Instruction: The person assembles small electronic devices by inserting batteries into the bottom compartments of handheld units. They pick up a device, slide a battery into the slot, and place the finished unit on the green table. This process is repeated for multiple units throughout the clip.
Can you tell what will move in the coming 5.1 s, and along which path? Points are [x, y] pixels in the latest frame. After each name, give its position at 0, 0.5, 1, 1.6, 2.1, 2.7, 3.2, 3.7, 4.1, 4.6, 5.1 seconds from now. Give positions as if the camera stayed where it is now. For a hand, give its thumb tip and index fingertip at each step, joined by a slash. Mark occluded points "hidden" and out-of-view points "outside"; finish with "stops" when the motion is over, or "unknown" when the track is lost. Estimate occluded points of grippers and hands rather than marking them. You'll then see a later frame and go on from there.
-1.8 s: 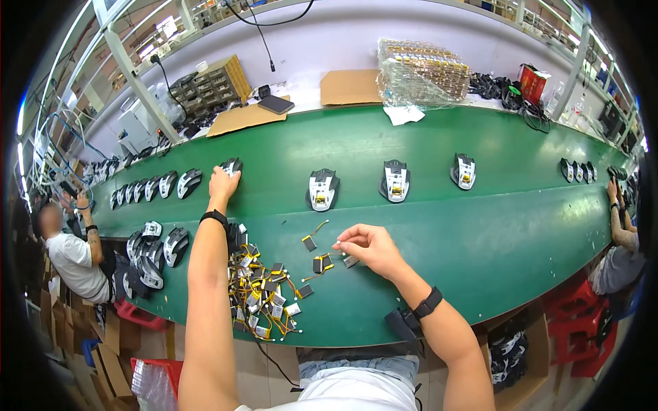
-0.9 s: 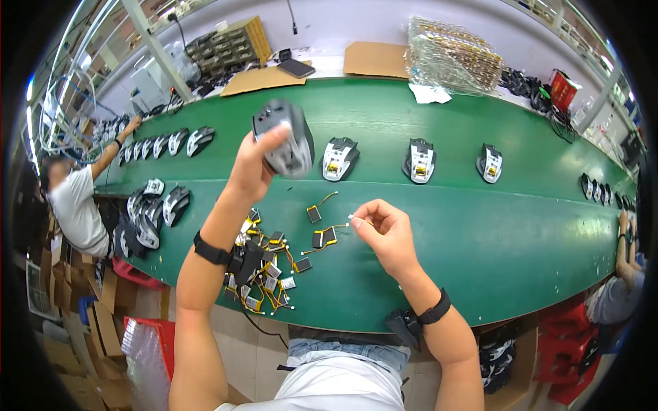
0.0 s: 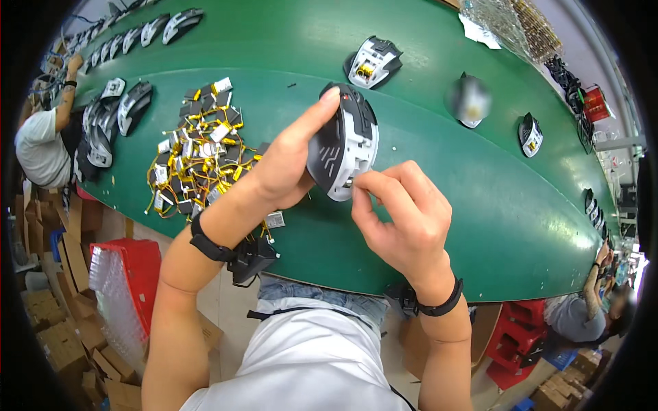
black and grey computer mouse: [343, 142] [344, 145] [342, 146] [337, 146] [303, 120] [317, 138] [315, 122] [321, 136] [315, 130] [322, 135] [334, 140]
small wired battery with yellow tape: hidden hidden hidden [384, 219] hidden hidden [409, 151] [337, 185] [334, 172] [337, 168] [350, 173]
left hand: [323, 91]/[371, 113] [338, 92]/[362, 126] [339, 94]/[360, 122] [310, 90]/[351, 112] [236, 111]/[326, 58] [285, 154]/[326, 64] [268, 81]/[335, 78] [287, 92]/[345, 105] [281, 89]/[339, 100] [289, 92]/[348, 105] [301, 97]/[354, 110]
right hand: [366, 188]/[369, 183] [368, 194]/[368, 190] [359, 194]/[362, 186] [353, 198]/[351, 190] [343, 192]/[337, 174] [343, 192]/[333, 184] [395, 159]/[397, 130] [352, 180]/[347, 158] [337, 192]/[341, 154] [348, 188]/[345, 171] [347, 188]/[364, 172]

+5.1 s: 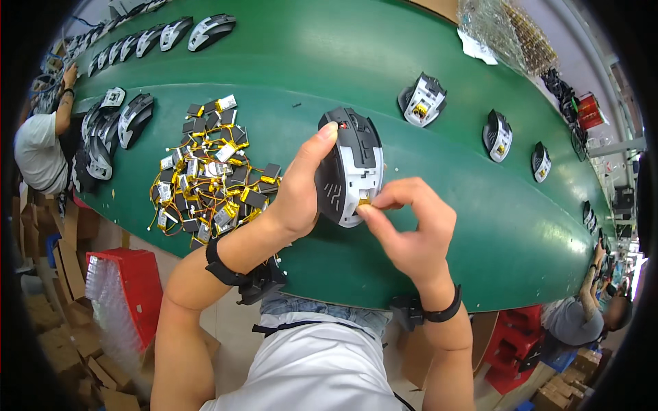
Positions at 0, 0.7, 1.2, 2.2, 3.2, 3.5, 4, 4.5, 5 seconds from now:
black and grey computer mouse: [351, 167] [328, 157] [334, 154] [348, 65] [374, 74] stops
black and grey computer mouse: [211, 32] [211, 32] [211, 32] [211, 32] [293, 5] [344, 90] [346, 133] [330, 148] [328, 156]
small wired battery with yellow tape: [364, 198] [345, 172] [345, 179] [345, 75] [372, 83] stops
small wired battery with yellow tape: hidden hidden hidden [340, 179] [365, 192] [386, 208] [424, 215] [417, 212] [410, 209]
left hand: [320, 123]/[369, 136] [297, 118]/[348, 132] [304, 112]/[356, 121] [347, 50]/[340, 51] outside [333, 64]/[352, 67] [341, 120]/[360, 124] [364, 189]/[368, 123] [379, 207]/[382, 140]
right hand: [361, 215]/[380, 200] [349, 215]/[351, 188] [364, 212]/[355, 196] [358, 174]/[367, 167] [385, 173]/[385, 164] [404, 175]/[398, 171] [389, 201]/[391, 198] [375, 191]/[382, 194] [375, 192]/[387, 199]

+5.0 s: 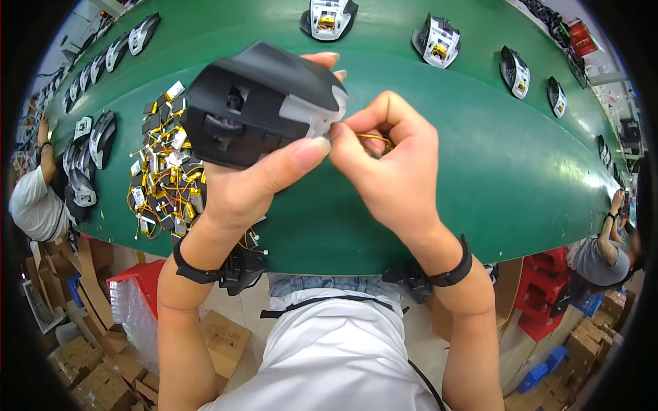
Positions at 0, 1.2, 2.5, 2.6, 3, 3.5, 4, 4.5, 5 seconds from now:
black and grey computer mouse: [267, 107] [271, 108] [280, 104] [272, 105] [278, 117] [300, 105] [331, 120] [319, 112] [290, 95]
small wired battery with yellow tape: [387, 147] [379, 140] [356, 102] [343, 112] [342, 122] [342, 139] [350, 163] [340, 142] [304, 114]
left hand: [324, 147]/[313, 66] [330, 152]/[324, 77] [251, 87]/[279, 77] [246, 85]/[275, 80] [252, 82]/[287, 84] [256, 67]/[315, 61] [305, 81]/[334, 71] [285, 69]/[339, 76] [242, 57]/[302, 52]
right hand: [334, 134]/[354, 140] [335, 129]/[345, 130] [372, 96]/[355, 73] [346, 118]/[340, 97] [310, 165]/[324, 96] [343, 169]/[352, 138] [357, 169]/[375, 152] [355, 167]/[366, 157] [367, 181]/[336, 146]

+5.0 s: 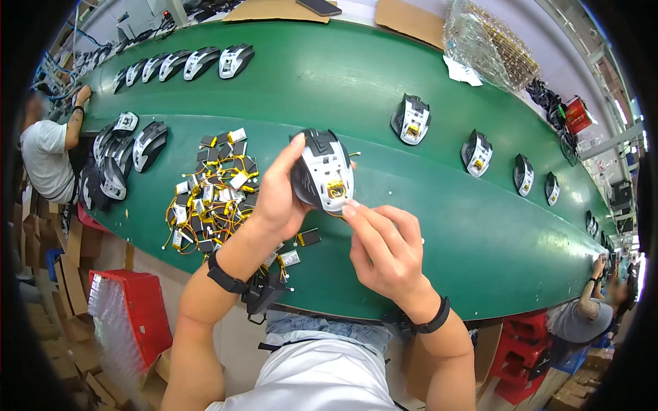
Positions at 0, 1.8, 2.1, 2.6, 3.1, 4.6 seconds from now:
black and grey computer mouse: [324, 172] [357, 96] stops
black and grey computer mouse: [235, 60] [235, 60] [238, 62] [264, 52] [352, 155] [334, 175]
small wired battery with yellow tape: [335, 189] [358, 107] stops
left hand: [300, 138]/[337, 144] [292, 66]/[273, 56] [241, 62]/[200, 51] [269, 70]/[245, 46] [306, 151]/[324, 131] [319, 159]/[343, 168]
right hand: [364, 236]/[351, 212] [331, 212]/[338, 204] [328, 209]/[332, 201] [341, 201]/[341, 200] [375, 193]/[363, 190] [365, 187]/[363, 187]

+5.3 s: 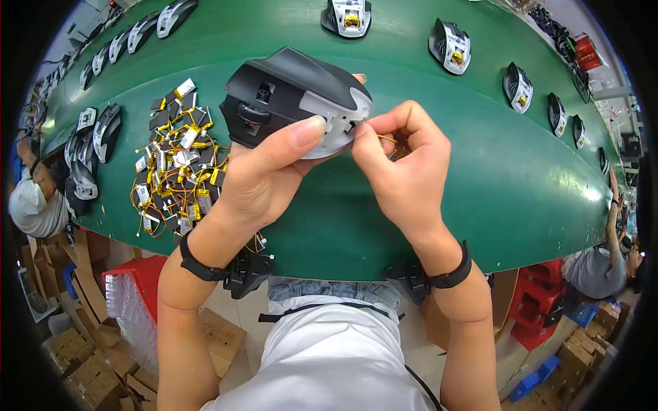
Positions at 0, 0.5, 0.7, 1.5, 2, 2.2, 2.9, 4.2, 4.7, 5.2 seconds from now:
black and grey computer mouse: [296, 106] [308, 116] [309, 112] [307, 118] [311, 124] [309, 129] [300, 117] [274, 97] [294, 106] [283, 107]
small wired battery with yellow tape: [399, 150] [406, 149] [403, 148] [400, 146] [390, 155] [386, 159] [372, 170] [323, 128] [321, 143] [318, 140]
left hand: [308, 116]/[330, 69] [322, 153]/[340, 68] [325, 152]/[342, 82] [326, 153]/[344, 90] [319, 144]/[337, 93] [315, 139]/[332, 95] [306, 111]/[330, 88] [273, 77]/[314, 84] [304, 85]/[321, 96] [300, 80]/[320, 95]
right hand: [356, 128]/[372, 137] [358, 129]/[375, 137] [355, 130]/[375, 138] [354, 129]/[373, 137] [357, 130]/[364, 132] [350, 129]/[359, 130] [348, 128]/[358, 115] [336, 141]/[334, 108] [342, 156]/[343, 142] [346, 156]/[351, 146]

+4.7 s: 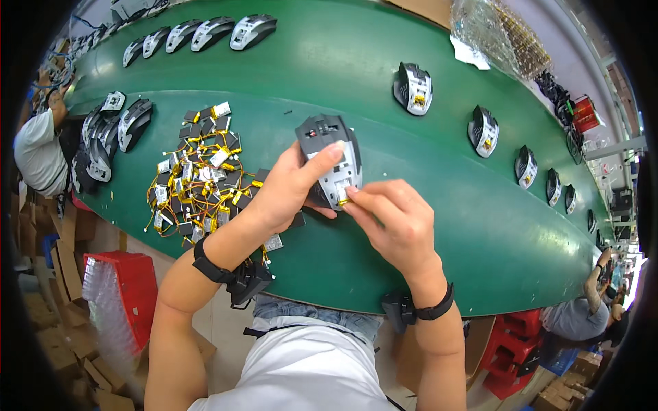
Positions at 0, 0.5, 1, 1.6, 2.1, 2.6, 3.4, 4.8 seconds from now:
black and grey computer mouse: [331, 161] [328, 161] [320, 155] [318, 147] [358, 49] [376, 72] stops
black and grey computer mouse: [252, 31] [252, 31] [252, 31] [252, 31] [252, 31] [252, 31] [335, 21] [315, 132]
small wired battery with yellow tape: [343, 193] [342, 189] [337, 173] [334, 170] [364, 66] [379, 83] stops
small wired battery with yellow tape: hidden hidden hidden hidden [316, 155] [316, 155] [379, 200] [377, 193]
small wired battery with yellow tape: hidden [296, 220] [296, 220] [296, 220] [306, 220] [330, 221] stops
left hand: [335, 140]/[344, 149] [333, 136]/[343, 148] [308, 124]/[339, 139] [309, 118]/[332, 130] [375, 43]/[351, 46] [309, 28]/[288, 10] [344, 41]/[314, 14] [329, 121]/[349, 118]
right hand: [353, 204]/[357, 193] [356, 205]/[364, 198] [350, 203]/[347, 187] [367, 191]/[367, 181] [306, 235]/[308, 224] [330, 147]/[342, 136] [368, 159]/[379, 149] [358, 170]/[366, 167]

